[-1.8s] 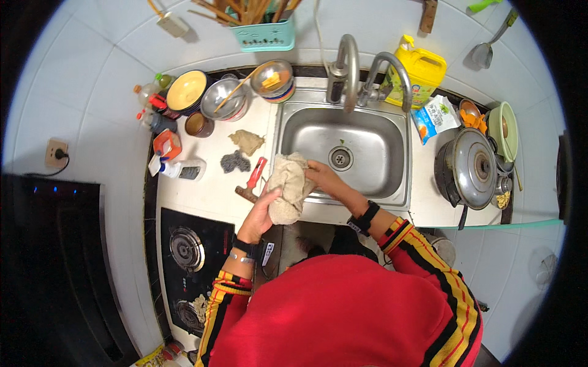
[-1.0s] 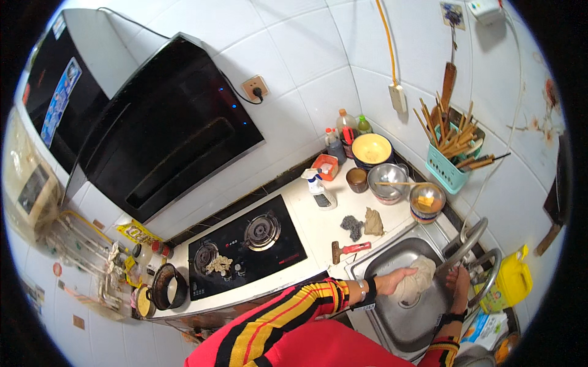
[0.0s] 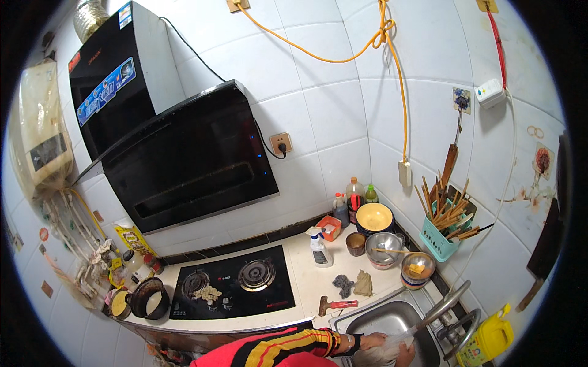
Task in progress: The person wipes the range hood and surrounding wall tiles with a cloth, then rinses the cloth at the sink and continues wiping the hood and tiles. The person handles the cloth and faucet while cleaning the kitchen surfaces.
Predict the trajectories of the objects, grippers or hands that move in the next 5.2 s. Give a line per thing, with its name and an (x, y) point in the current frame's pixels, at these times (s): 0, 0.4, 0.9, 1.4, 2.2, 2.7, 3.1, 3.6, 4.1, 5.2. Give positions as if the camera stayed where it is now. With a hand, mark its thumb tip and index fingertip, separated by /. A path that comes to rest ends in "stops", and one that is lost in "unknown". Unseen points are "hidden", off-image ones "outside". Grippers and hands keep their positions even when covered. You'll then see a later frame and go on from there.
off-white cleaning cloth: (382, 353) (390, 341) (377, 344) (380, 349) (383, 347) (378, 349) (355, 348) (373, 354) (381, 344) (380, 356)
left hand: (381, 349)/(388, 344) (382, 352)/(395, 339) (385, 331)/(390, 336) (385, 333)/(392, 336) (382, 337)/(386, 343) (382, 336)/(386, 343) (375, 338)/(380, 346) (380, 336)/(381, 343) (382, 340)/(388, 344) (387, 353)/(387, 359)
right hand: (403, 343)/(407, 342) (384, 334)/(387, 336) (384, 337)/(388, 336) (394, 352)/(381, 352) (394, 339)/(399, 337) (399, 342)/(395, 346) (369, 340)/(372, 340) (395, 347)/(386, 346) (373, 355)/(379, 349) (405, 335)/(404, 334)

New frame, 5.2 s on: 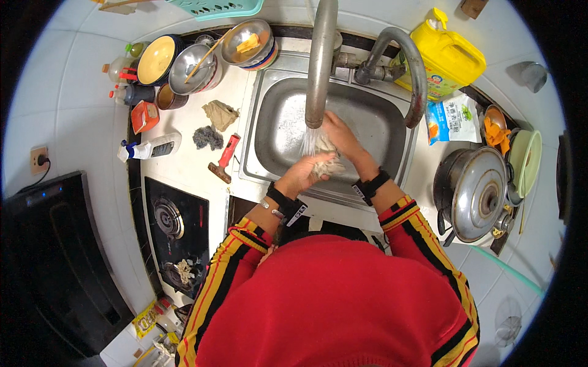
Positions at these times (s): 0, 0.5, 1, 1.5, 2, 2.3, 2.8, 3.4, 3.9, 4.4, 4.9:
off-white cleaning cloth: (324, 156) (307, 147) (327, 152) (321, 150) (315, 143) (316, 131) (338, 144) (311, 134) (329, 118) (277, 143) (255, 145)
left hand: (327, 149)/(334, 152) (300, 145)/(315, 145) (321, 149)/(338, 157) (332, 163)/(323, 143) (299, 121)/(312, 122) (321, 130)/(315, 124) (342, 153)/(337, 144) (305, 127)/(296, 117) (230, 221)/(237, 209) (247, 296)/(249, 292) (323, 312)/(325, 309)
right hand: (322, 114)/(320, 111) (352, 68)/(342, 77) (328, 125)/(309, 115) (314, 131)/(311, 120) (317, 138)/(319, 131) (322, 117)/(310, 118) (282, 116)/(275, 119) (297, 111)/(290, 114) (334, 106)/(326, 106) (286, 132)/(279, 132) (250, 133)/(247, 136)

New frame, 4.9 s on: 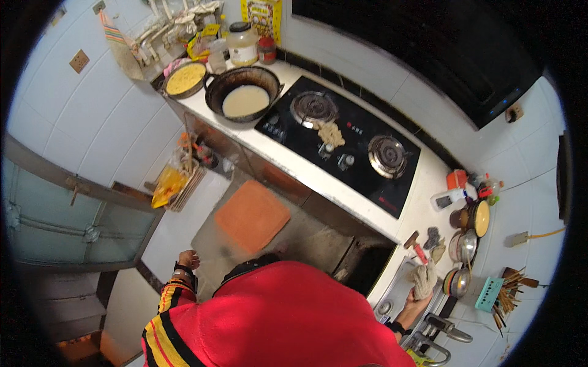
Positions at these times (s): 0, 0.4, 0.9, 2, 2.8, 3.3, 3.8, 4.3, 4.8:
off-white cleaning cloth: (424, 280) (417, 276) (388, 311) (333, 350) (336, 343) (307, 366) (358, 342) (360, 320) (363, 315)
left hand: (193, 249)/(196, 251) (191, 242)/(194, 243) (175, 216)/(178, 219) (173, 199)/(174, 201) (177, 195)/(179, 197) (201, 161)/(201, 163) (197, 174)/(199, 175) (198, 230)/(199, 229) (203, 249)/(205, 246)
right hand: (434, 283)/(430, 278) (427, 288)/(424, 282) (390, 319)/(392, 310) (340, 355)/(350, 346) (339, 356)/(341, 350) outside (359, 352)/(360, 349) (359, 327)/(365, 329) (363, 321)/(371, 324)

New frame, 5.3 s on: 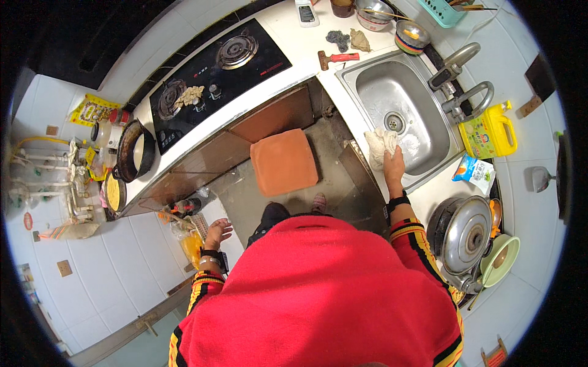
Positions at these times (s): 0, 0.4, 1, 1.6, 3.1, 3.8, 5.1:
off-white cleaning cloth: (380, 146) (380, 144) (384, 149) (390, 150) (388, 172) (382, 174) (381, 17)
left hand: (225, 222)/(227, 220) (217, 237)/(219, 236) (218, 221)/(220, 219) (206, 147)/(195, 144) (217, 154)/(192, 153) (219, 150)/(191, 151) (113, 0)/outside
right hand: (386, 151)/(396, 145) (384, 152)/(395, 146) (384, 151)/(400, 147) (390, 152)/(401, 153) (390, 177)/(397, 168) (382, 173)/(394, 173) (395, 21)/(394, 17)

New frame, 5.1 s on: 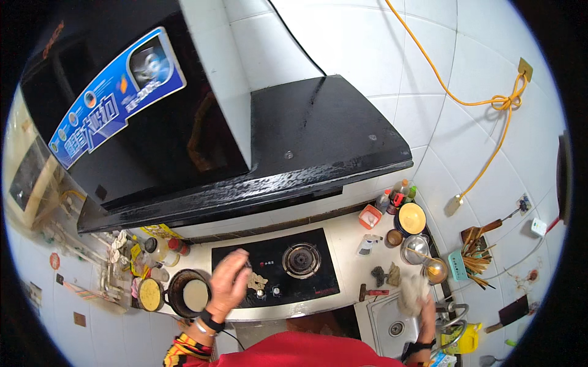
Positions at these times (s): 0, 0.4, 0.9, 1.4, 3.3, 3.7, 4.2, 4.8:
off-white cleaning cloth: (413, 292) (490, 181) (368, 72) (332, 89) (277, 149) (289, 109) (267, 103) (287, 124)
left hand: (246, 272)/(244, 259) (138, 230)/(123, 208) (144, 227)/(126, 202) (143, 231)/(122, 205) unknown
right hand: (419, 301)/(421, 290) (501, 190)/(500, 173) (381, 74)/(380, 59) (348, 95)/(338, 81) (301, 147)/(277, 137) (302, 113)/(285, 100) (270, 110)/(263, 103) (284, 101)/(262, 90)

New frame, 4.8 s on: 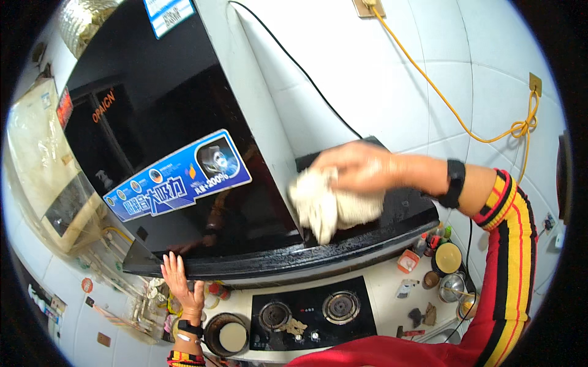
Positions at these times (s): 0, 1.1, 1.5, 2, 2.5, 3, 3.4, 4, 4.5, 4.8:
off-white cleaning cloth: (333, 201) (285, 102) (322, 167) (314, 89) (395, 72) (359, 113) (387, 133) (328, 117) (298, 141) (307, 155)
right hand: (329, 181)/(310, 171) (281, 107)/(274, 89) (326, 155)/(306, 141) (328, 90)/(313, 81) (406, 81)/(400, 65) (371, 120)/(364, 117) (391, 145)/(387, 140) (348, 112)/(332, 106) (308, 138)/(297, 137) (325, 152)/(305, 151)

